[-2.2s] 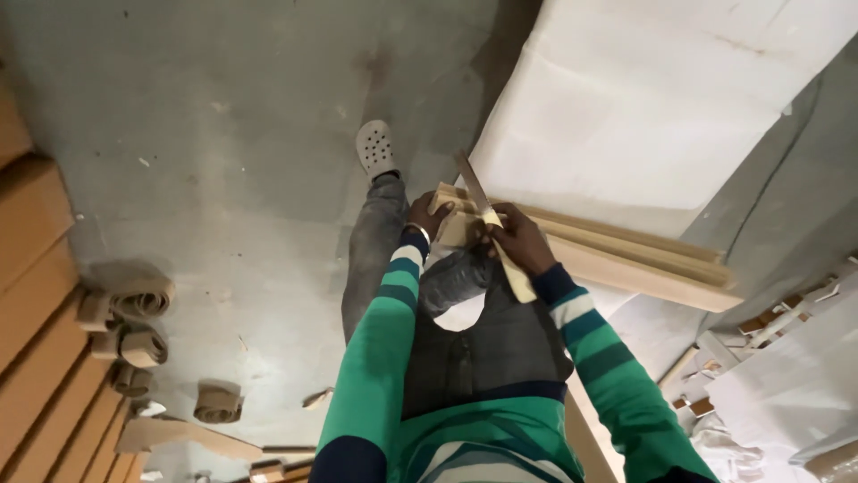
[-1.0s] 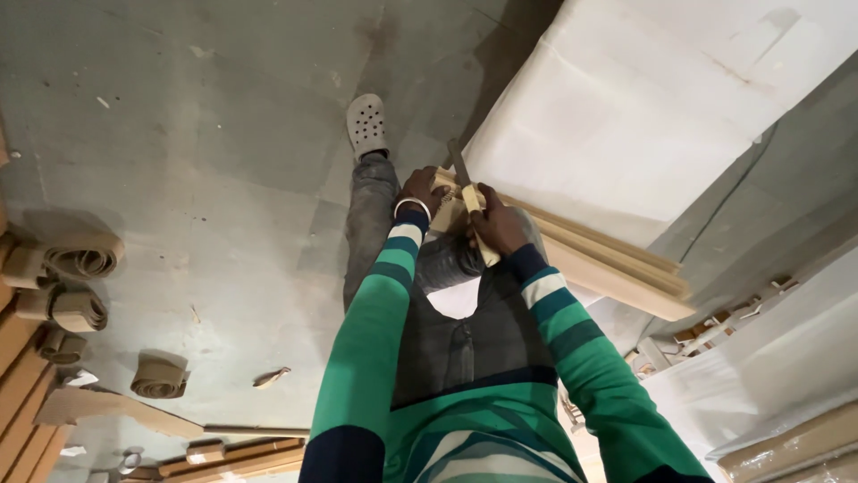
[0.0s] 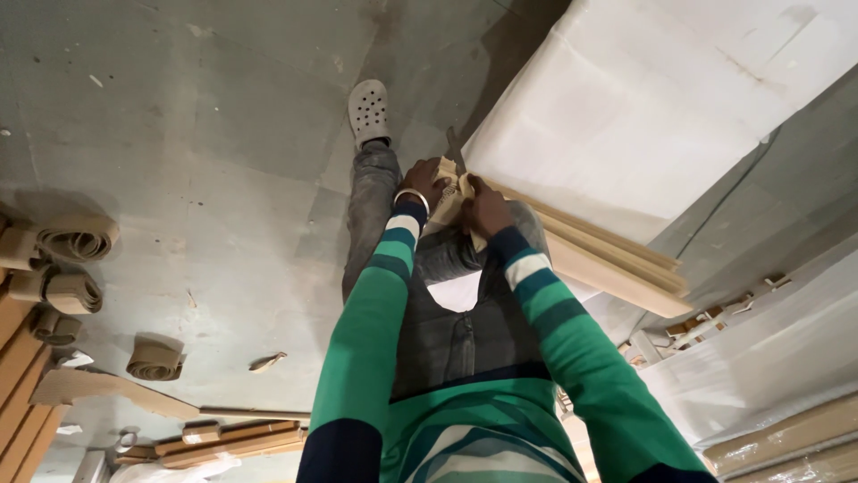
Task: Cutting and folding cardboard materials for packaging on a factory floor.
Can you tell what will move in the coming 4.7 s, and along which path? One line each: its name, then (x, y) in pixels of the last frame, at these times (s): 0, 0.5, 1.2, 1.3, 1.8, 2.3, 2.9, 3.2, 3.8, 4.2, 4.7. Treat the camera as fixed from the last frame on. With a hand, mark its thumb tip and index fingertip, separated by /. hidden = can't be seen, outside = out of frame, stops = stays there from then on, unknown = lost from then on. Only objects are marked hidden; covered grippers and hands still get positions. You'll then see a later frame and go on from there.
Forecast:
long knife with pale taped handle: (464, 188) (461, 195) (453, 192) (452, 195) (448, 197) (450, 213) (448, 213) (444, 226) (439, 202) stops
brown corrugated cardboard sheet: (570, 240) (568, 243) (562, 242) (559, 241) (556, 235) (561, 227) (555, 227) (559, 234) (557, 223) (551, 226) (560, 216)
brown corrugated cardboard sheet: (570, 259) (568, 262) (563, 263) (560, 262) (557, 257) (561, 252) (556, 251) (560, 258) (560, 248) (554, 250) (562, 241)
left hand: (448, 180)/(439, 159) (444, 176)/(438, 165) (441, 172)/(436, 162) (441, 174)/(437, 164) (435, 176)/(430, 168) (435, 177)/(427, 168) (431, 169)/(422, 162) (431, 174)/(423, 166) (424, 179)/(425, 161) (417, 159)/(420, 166) (425, 175)/(422, 159)
right hand: (467, 199)/(470, 174) (461, 204)/(464, 180) (452, 198)/(456, 178) (453, 198)/(456, 178) (444, 206)/(448, 188) (444, 230)/(449, 203) (442, 237)/(445, 209) (449, 233)/(449, 212) (438, 204)/(441, 190) (438, 210)/(438, 197) (429, 219)/(433, 198)

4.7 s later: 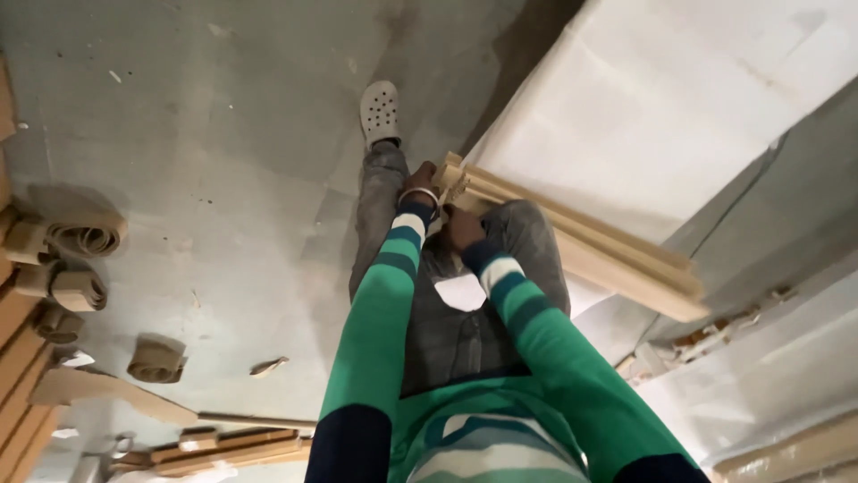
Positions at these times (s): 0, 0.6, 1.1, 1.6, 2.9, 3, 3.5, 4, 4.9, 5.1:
long knife with pale taped handle: (445, 215) (460, 277) (625, 292) (556, 312) (461, 408) (459, 420) (487, 378) (443, 369) (485, 364) (494, 251)
brown corrugated cardboard sheet: (576, 231) (583, 271) (608, 281) (627, 298) (577, 317) (584, 318) (607, 358) (607, 382) (657, 329) (695, 197)
brown corrugated cardboard sheet: (579, 256) (582, 294) (594, 309) (602, 334) (518, 338) (525, 337) stops
left hand: (436, 190)/(433, 174) (417, 184)/(389, 167) (472, 252)/(460, 202) (467, 288)/(491, 251) (469, 275)/(470, 259) (474, 281)/(474, 263) (493, 343)/(508, 320) (478, 375)/(499, 367) (602, 217)/(592, 193) (639, 81)/(639, 50)
right hand: (439, 234)/(443, 213) (462, 296)/(462, 269) (594, 320)/(600, 308) (533, 304)/(539, 311) (442, 394)/(445, 398) (436, 405)/(438, 410) (457, 364)/(471, 366) (468, 366)/(461, 352) (507, 358)/(501, 351) (520, 254)/(507, 245)

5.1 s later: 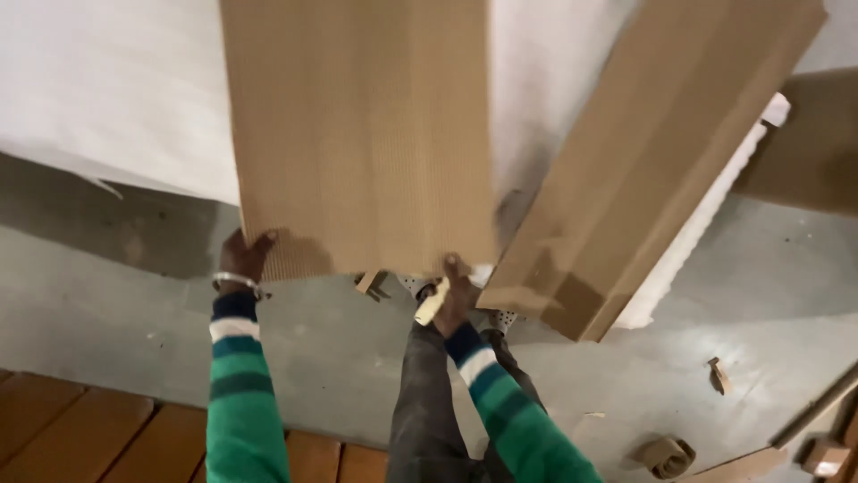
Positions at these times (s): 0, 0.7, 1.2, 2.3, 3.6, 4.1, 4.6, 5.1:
long knife with pale taped handle: (437, 295) (437, 138) (436, 162) (427, 144) (671, 263) (642, 215) (621, 194) (598, 236)
brown corrugated cardboard sheet: (362, 127) (312, 115) (321, 118) (296, 119) (307, 102) stops
brown corrugated cardboard sheet: (657, 161) (657, 161) (657, 161) (657, 161) (662, 175) (634, 167) (617, 153) (583, 139)
left hand: (275, 233)/(262, 228) (239, 221)/(212, 216) (240, 216)/(220, 220) (206, 213)/(183, 214) (538, 271)/(509, 235) (497, 265)/(487, 268) (476, 252)/(467, 256) (468, 332)/(444, 325)
right hand: (447, 266)/(445, 268) (400, 179)/(421, 180) (412, 195)/(424, 195) (383, 189)/(404, 187) (633, 284)/(641, 283) (621, 249)/(637, 249) (602, 231)/(615, 229) (589, 265)/(596, 251)

